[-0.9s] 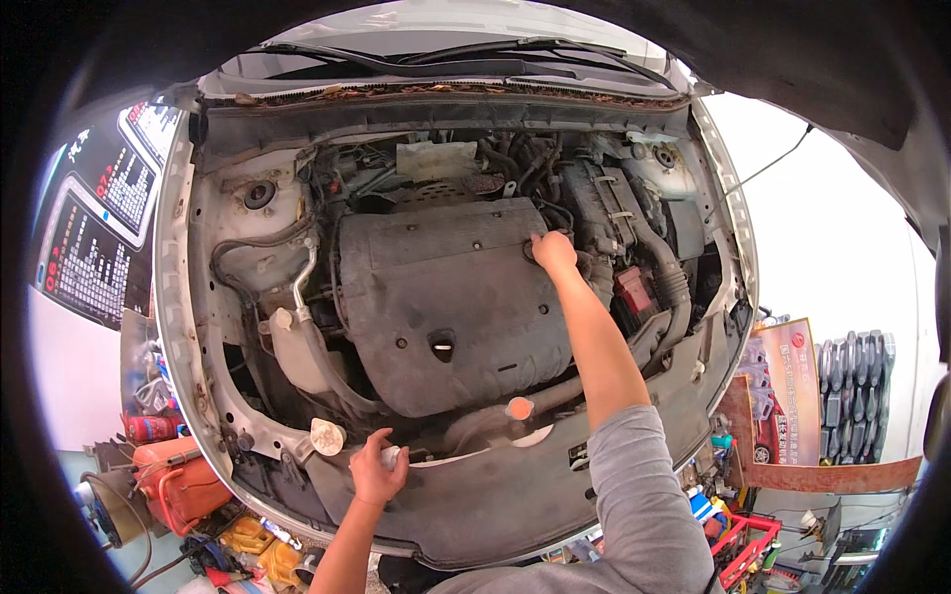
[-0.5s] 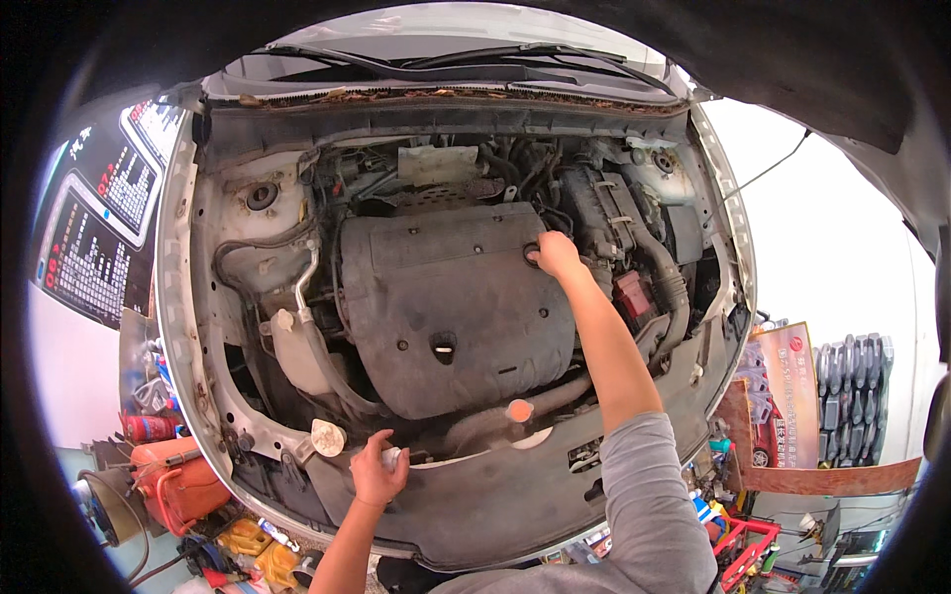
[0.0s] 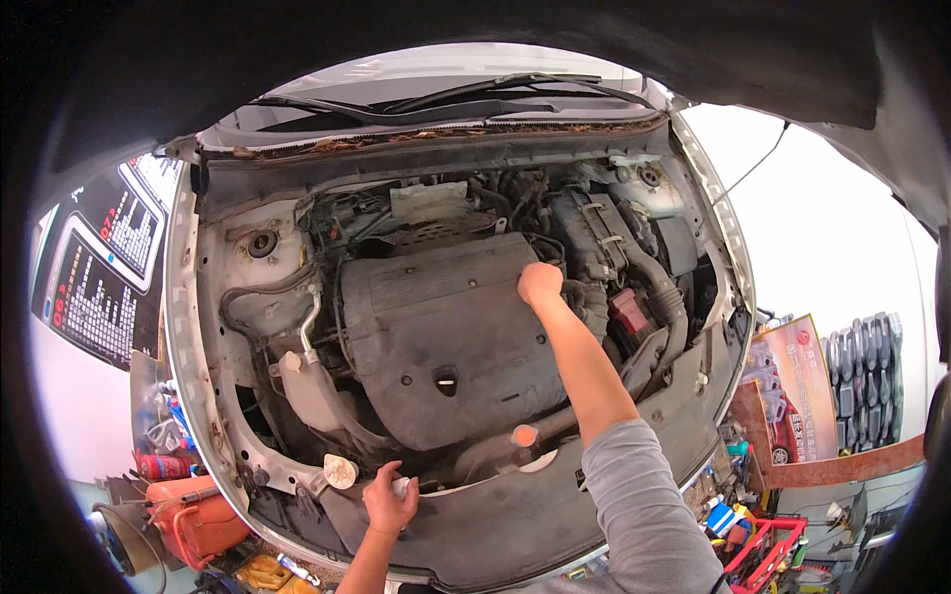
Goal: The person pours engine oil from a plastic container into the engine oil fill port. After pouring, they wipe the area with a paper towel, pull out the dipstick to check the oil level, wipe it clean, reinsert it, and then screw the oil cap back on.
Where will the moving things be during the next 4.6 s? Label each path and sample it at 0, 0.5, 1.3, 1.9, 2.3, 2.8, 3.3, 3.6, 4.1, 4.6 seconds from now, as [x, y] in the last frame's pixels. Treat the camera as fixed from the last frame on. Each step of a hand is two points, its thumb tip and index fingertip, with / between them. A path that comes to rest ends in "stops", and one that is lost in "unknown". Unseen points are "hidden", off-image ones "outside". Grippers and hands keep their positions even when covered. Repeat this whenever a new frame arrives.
crumpled white paper towel: [401, 487] [399, 488] [397, 488] [397, 490] [398, 489] [402, 489] [402, 490] [401, 490] [403, 488] [390, 471]
left hand: [414, 481]/[396, 463] [413, 482]/[396, 465] [412, 483]/[394, 465] [409, 483]/[393, 467] [410, 483]/[394, 467] [415, 481]/[398, 466] [415, 482]/[397, 466] [415, 483]/[398, 467] [415, 480]/[401, 468] [399, 457]/[395, 457]
right hand: [529, 281]/[531, 281] [519, 282]/[535, 269] [516, 284]/[529, 279] [523, 279]/[528, 286] [524, 281]/[526, 284] [523, 288]/[534, 274] [519, 281]/[537, 280] [520, 280]/[535, 283] [520, 275]/[538, 275] [489, 546]/[489, 529]

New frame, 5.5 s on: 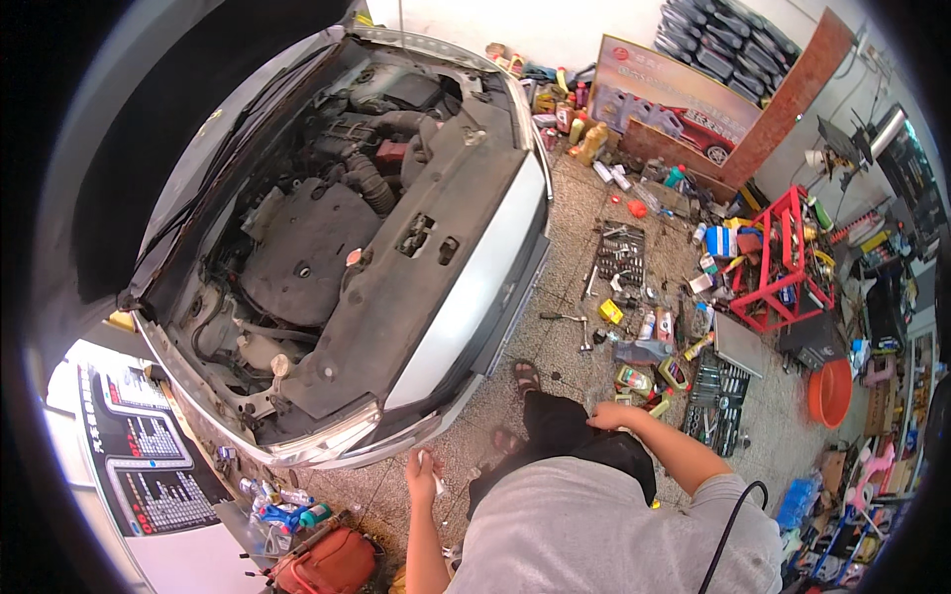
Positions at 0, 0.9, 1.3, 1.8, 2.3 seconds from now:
crumpled white paper towel: [435, 481] hidden hidden [543, 195] hidden
left hand: [428, 454]/[431, 451] [517, 335]/[517, 334] [546, 282]/[556, 270] [569, 191]/[568, 191] [555, 166]/[554, 171]
right hand: [588, 425]/[598, 424] [628, 363]/[631, 370] [638, 333]/[639, 343] [651, 209]/[652, 214] [619, 139]/[620, 144]

